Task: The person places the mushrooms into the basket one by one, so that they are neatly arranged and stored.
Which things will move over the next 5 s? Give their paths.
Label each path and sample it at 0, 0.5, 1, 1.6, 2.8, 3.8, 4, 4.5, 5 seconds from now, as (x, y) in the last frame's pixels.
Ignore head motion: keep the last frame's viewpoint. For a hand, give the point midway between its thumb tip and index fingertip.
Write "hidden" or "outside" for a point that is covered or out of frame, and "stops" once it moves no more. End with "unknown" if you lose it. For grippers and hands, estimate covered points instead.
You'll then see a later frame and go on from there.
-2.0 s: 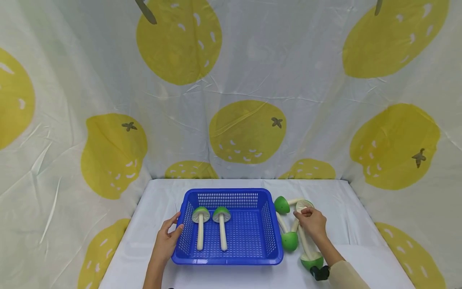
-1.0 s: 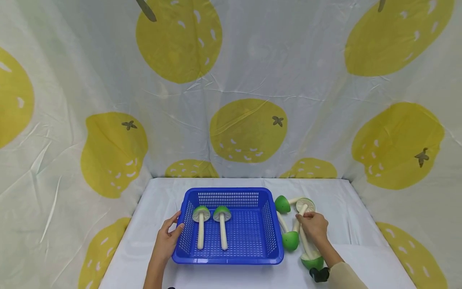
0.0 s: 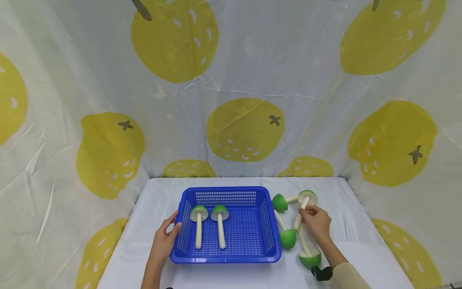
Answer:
green-capped toy mushroom: (303, 206) (300, 202) (297, 199) (284, 197) (263, 199) (250, 206) (248, 208) (245, 209) (244, 213)
right hand: (308, 210) (304, 205) (302, 202) (289, 201) (267, 204) (254, 211) (252, 211) (249, 214) (248, 218)

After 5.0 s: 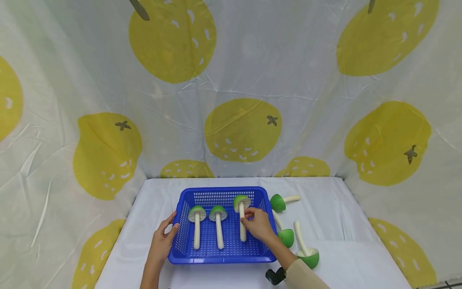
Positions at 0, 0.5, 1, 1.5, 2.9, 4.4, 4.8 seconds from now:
green-capped toy mushroom: (242, 214) (242, 216) (242, 218) (243, 220) (238, 223) stops
right hand: (247, 218) (247, 220) (247, 223) (248, 224) (259, 207) (297, 198) (299, 199)

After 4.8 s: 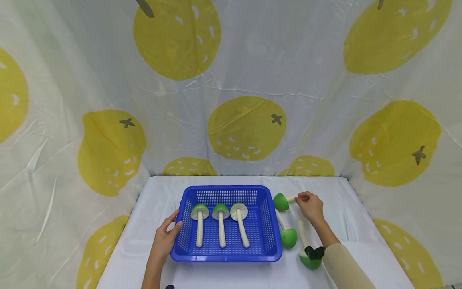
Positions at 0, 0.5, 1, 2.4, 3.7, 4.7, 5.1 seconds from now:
green-capped toy mushroom: (287, 201) (287, 201) (286, 201) (293, 202) (284, 201) (265, 205) (253, 207)
right hand: (302, 198) (301, 200) (297, 202) (303, 195) (291, 191) (270, 194) (258, 196)

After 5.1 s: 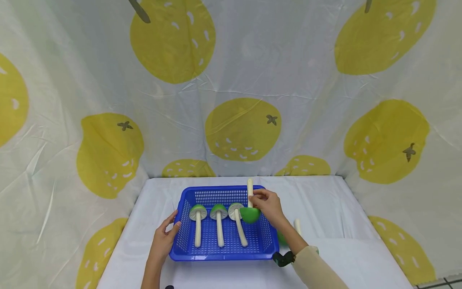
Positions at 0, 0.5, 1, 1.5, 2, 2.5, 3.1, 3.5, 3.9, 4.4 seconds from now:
green-capped toy mushroom: (250, 206) (237, 209) (230, 209) (224, 212) (218, 214) (215, 218) (213, 218) (210, 222) (209, 225) (209, 227)
right hand: (255, 196) (243, 198) (234, 197) (227, 201) (221, 204) (217, 210) (216, 210) (215, 214) (216, 218) (219, 216)

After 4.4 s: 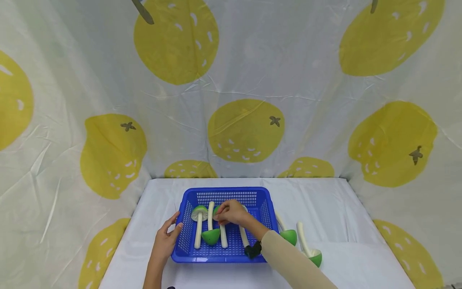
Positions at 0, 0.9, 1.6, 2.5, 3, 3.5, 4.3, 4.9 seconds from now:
right hand: (221, 218) (235, 209) (256, 201) (289, 204) (301, 211) (309, 220) (312, 232) (308, 237)

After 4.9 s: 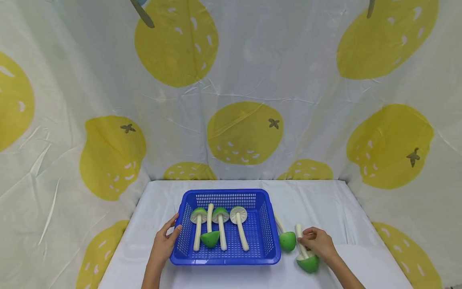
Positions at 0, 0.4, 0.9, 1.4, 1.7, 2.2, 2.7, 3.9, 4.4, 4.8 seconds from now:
green-capped toy mushroom: (305, 252) (305, 252) (306, 252) (307, 249) (309, 245) (309, 235) (304, 228) (282, 213) (276, 210) (269, 210)
right hand: (307, 239) (307, 238) (308, 237) (310, 232) (311, 228) (313, 216) (307, 210) (288, 194) (282, 192) (275, 191)

